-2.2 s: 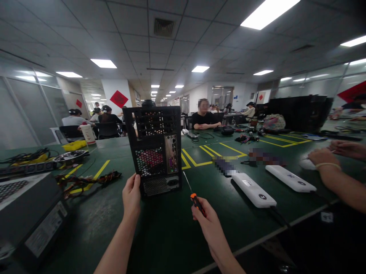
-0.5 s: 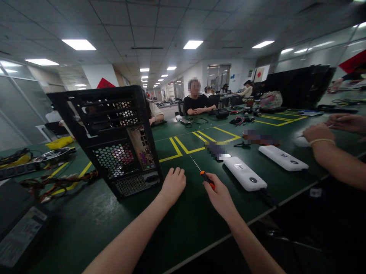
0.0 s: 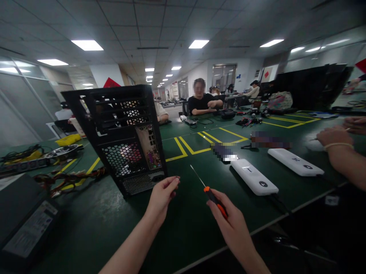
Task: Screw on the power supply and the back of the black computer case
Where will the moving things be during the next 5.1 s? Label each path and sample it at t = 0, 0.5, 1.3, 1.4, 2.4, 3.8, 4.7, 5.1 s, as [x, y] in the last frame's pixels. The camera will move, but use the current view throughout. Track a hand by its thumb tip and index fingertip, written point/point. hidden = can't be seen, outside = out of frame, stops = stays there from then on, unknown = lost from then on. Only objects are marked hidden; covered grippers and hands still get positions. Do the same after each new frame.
orange and black screwdriver: [208, 192] [191, 217] [176, 209] [176, 206] [174, 202] [172, 201] stops
small screw: [179, 178] [171, 188] [168, 185] [166, 183] [162, 180] stops
left hand: [179, 181]/[180, 179] [168, 187]/[170, 185] [165, 184]/[167, 183] [165, 184]/[166, 182] [157, 187]/[159, 182] stops
right hand: [211, 202]/[207, 191] [195, 233]/[192, 213] [180, 226]/[177, 206] [180, 222]/[177, 204] [178, 215]/[175, 200] [175, 214]/[173, 198] [175, 211]/[169, 197] [175, 208]/[173, 198]

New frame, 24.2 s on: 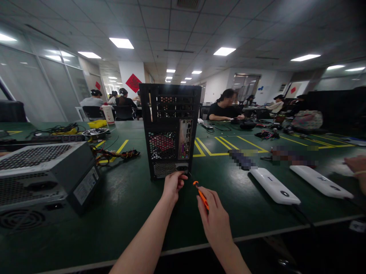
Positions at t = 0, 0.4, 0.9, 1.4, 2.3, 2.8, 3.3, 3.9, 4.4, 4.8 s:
left hand: [184, 171]/[185, 174] [184, 171]/[185, 174] [184, 172]/[185, 174] [183, 172]/[185, 173] [183, 172]/[185, 173] [183, 171]/[185, 173] [183, 172]/[185, 172] [184, 173]/[185, 173] [178, 178]/[179, 173] [179, 176]/[182, 172]
right hand: [201, 199]/[198, 188] [200, 200]/[197, 188] [202, 199]/[199, 189] [199, 201]/[197, 188] [194, 192]/[192, 192] [196, 190]/[193, 190] [196, 191]/[196, 189] [196, 189]/[194, 190] [194, 192]/[191, 189] [194, 194]/[191, 189]

